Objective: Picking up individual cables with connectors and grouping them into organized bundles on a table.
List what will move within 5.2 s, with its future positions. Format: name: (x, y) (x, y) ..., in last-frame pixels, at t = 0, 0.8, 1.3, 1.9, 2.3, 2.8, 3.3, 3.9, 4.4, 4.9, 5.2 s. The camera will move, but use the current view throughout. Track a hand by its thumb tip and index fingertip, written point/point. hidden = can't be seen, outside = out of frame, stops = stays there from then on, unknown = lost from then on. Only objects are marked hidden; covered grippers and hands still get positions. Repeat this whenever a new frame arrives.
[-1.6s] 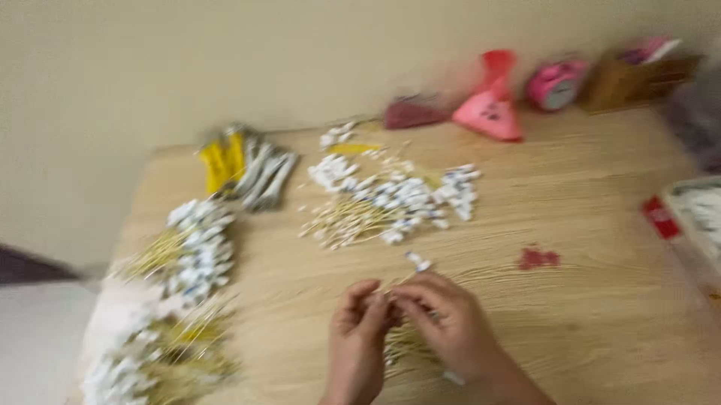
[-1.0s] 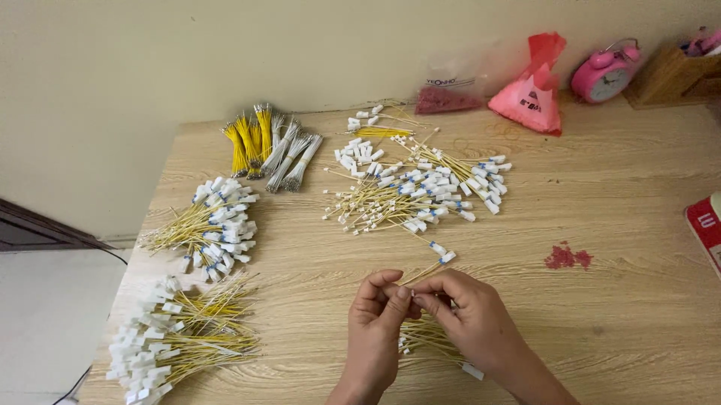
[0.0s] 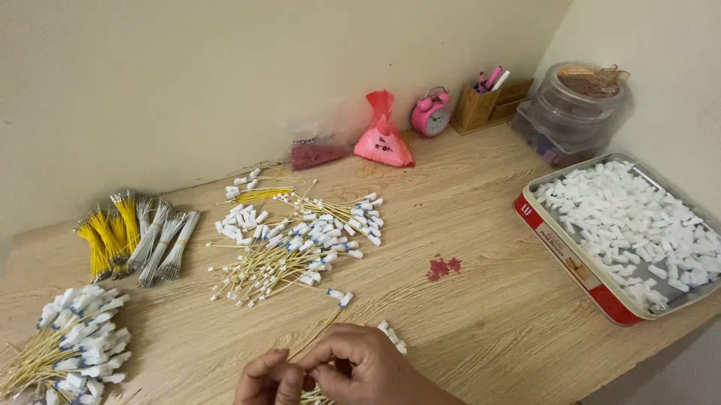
yellow cable with white connectors: (320, 330) (296, 335) (296, 335) (296, 335) (296, 335) hidden hidden hidden hidden hidden hidden
yellow cable with white connectors: hidden hidden (290, 301) (291, 298) (296, 311) (301, 329) (298, 332) (293, 338) (304, 328) (292, 342) (305, 339)
left hand: (295, 374)/(284, 358) (248, 346)/(246, 346) (258, 303)/(253, 302) (255, 312)/(253, 309) (259, 330)/(262, 324) (277, 344)/(279, 337) (266, 345)/(263, 338) (277, 355)/(270, 340) (279, 356)/(271, 341) (271, 366)/(272, 349) (250, 288)/(247, 278)
right hand: (316, 375)/(307, 370) (390, 299)/(384, 288) (421, 294)/(415, 282) (406, 294)/(410, 289) (358, 309)/(352, 304) (305, 345)/(298, 347) (298, 350)/(291, 342) (287, 358)/(280, 347) (288, 364)/(283, 355) (280, 369)/(274, 359) (324, 340)/(314, 329)

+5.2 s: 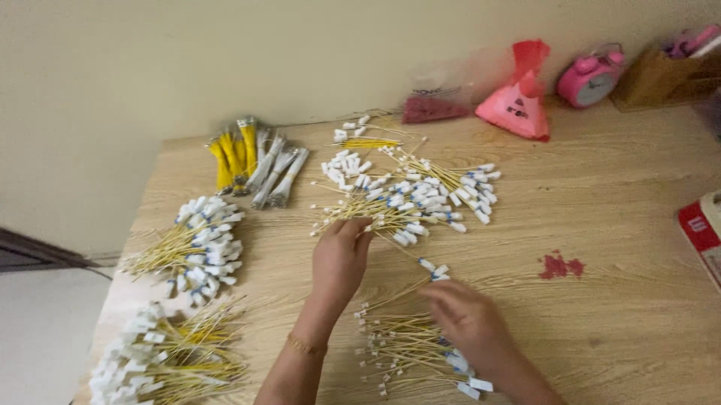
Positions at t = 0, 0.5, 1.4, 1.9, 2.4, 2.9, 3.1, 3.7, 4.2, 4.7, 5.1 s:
yellow cable with white connectors: (385, 223) (407, 222) (405, 279) (400, 295) (391, 310) (397, 312) (400, 315) (384, 312) hidden hidden hidden
yellow cable with white connectors: hidden hidden hidden hidden hidden hidden hidden hidden hidden (412, 249) (403, 284)
left hand: (367, 234)/(365, 223) (401, 220)/(398, 216) (378, 299)/(373, 287) (377, 298)/(374, 294) (385, 317)/(381, 298) (389, 324)/(383, 296) (384, 326)/(375, 290) (369, 328)/(372, 309) (392, 237)/(392, 230) (391, 246)/(389, 237) (376, 288)/(376, 275)
right hand: (430, 307)/(421, 293) (558, 282)/(561, 272) (487, 282)/(485, 277) (420, 312)/(413, 304) (400, 321)/(395, 310) (402, 329)/(396, 320) (405, 332)/(398, 325) (393, 335)/(386, 324) (571, 300)/(567, 285) (543, 294)/(542, 286) (511, 278)/(517, 275)

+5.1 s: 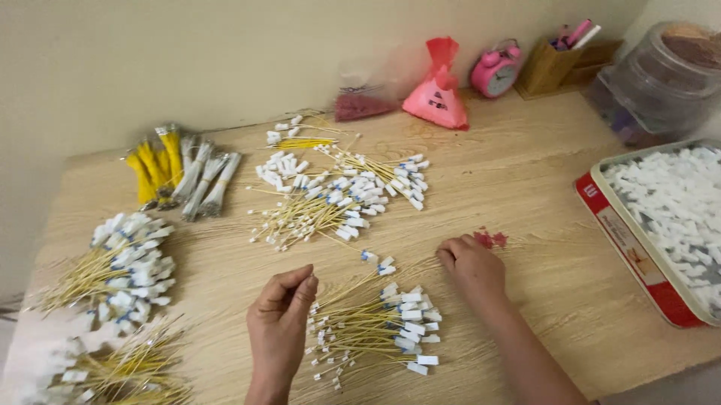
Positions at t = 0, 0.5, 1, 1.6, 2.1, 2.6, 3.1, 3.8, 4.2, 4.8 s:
yellow cable with white connectors: (338, 276) (337, 289) (329, 292) (332, 300) (333, 305) (338, 292) hidden hidden hidden hidden
yellow cable with white connectors: hidden hidden hidden hidden hidden hidden (275, 230) (291, 270) (309, 284) (346, 289)
left hand: (311, 283)/(310, 271) (303, 289)/(307, 281) (314, 296)/(311, 281) (326, 309)/(319, 288) (322, 313)/(315, 288) (281, 269)/(278, 263) (256, 231)/(251, 228) (255, 304)/(253, 293) (273, 306)/(274, 289) (321, 304)/(322, 293)
right hand: (439, 253)/(444, 250) (359, 290)/(351, 289) (336, 306)/(336, 296) (335, 311)/(338, 303) (343, 316)/(334, 309) (374, 282)/(366, 267) (469, 256)/(470, 244) (460, 249)/(465, 246) (461, 249)/(463, 243) (417, 272)/(408, 265)

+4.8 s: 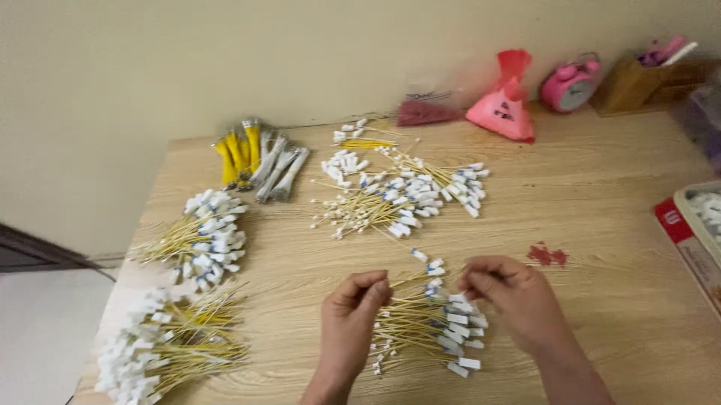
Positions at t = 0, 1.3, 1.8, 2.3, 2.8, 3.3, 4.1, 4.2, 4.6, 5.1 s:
yellow cable with white connectors: hidden hidden hidden hidden (359, 210) (400, 253) (399, 281) stops
left hand: (382, 287)/(384, 278) (392, 300)/(391, 281) (388, 314)/(389, 293) (350, 269)/(349, 259) (343, 227)/(340, 224) (369, 256)/(369, 247) (383, 286)/(383, 274) (386, 287)/(385, 275) (390, 292)/(388, 276) (385, 294)/(383, 275)
right hand: (478, 276)/(470, 268) (404, 305)/(400, 295) (402, 312)/(397, 306) (495, 268)/(507, 268) (499, 262)/(506, 260) (458, 267)/(451, 261) (404, 291)/(407, 279) (403, 293)/(404, 282) (402, 296)/(404, 286) (402, 304)/(399, 293)

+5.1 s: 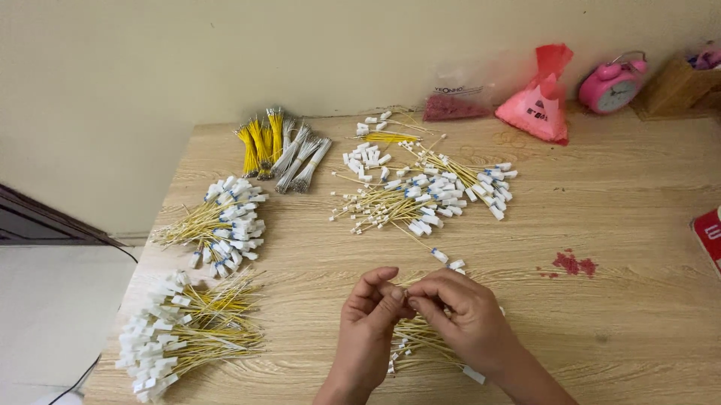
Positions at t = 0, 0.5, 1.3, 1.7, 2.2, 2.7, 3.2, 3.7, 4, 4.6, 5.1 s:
yellow cable with white connectors: hidden hidden hidden hidden (354, 185) (357, 177) (373, 209) (412, 279) (413, 288) (420, 289) (425, 288)
left hand: (398, 293)/(396, 273) (398, 293)/(395, 273) (395, 311)/(390, 289) (337, 200)/(338, 194) (335, 180)/(333, 179) (336, 174)/(333, 174) (351, 227)/(351, 217) (400, 285)/(399, 272) (405, 294)/(404, 280) (402, 300)/(399, 279) (394, 306)/(394, 292)
right hand: (415, 304)/(413, 292) (416, 304)/(415, 294) (406, 318)/(407, 307) (419, 304)/(413, 290) (560, 281)/(565, 274) (544, 269)/(550, 266) (469, 274)/(465, 262) (424, 295)/(422, 283) (424, 302)/(419, 291) (427, 307)/(421, 298) (493, 278)/(489, 272)

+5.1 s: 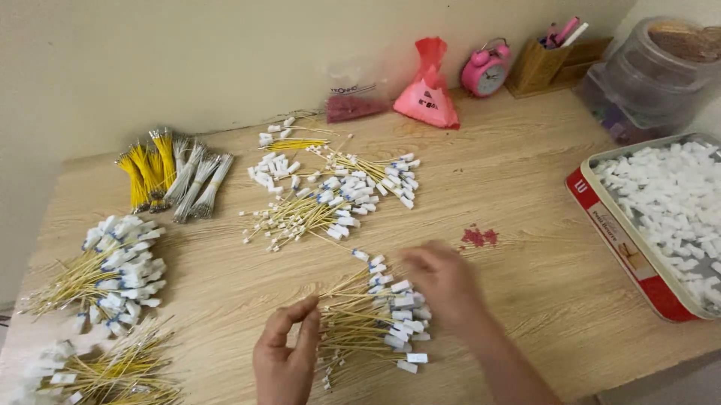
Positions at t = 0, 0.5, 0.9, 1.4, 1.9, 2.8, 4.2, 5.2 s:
yellow cable with white connectors: hidden hidden hidden (279, 205) (291, 211) (329, 292) (333, 295) hidden
left hand: (315, 316)/(314, 303) (265, 252)/(260, 243) (248, 218)/(243, 209) (262, 218)/(255, 211) (273, 216)/(269, 211) (324, 300)/(321, 279) (289, 296)/(287, 285) (246, 216)/(248, 214)
right hand: (403, 265)/(399, 260) (448, 254)/(454, 250) (453, 254)/(461, 243) (455, 243)/(460, 238) (446, 248)/(437, 243) (334, 304)/(333, 295) (451, 261)/(455, 253) (461, 252)/(465, 249)

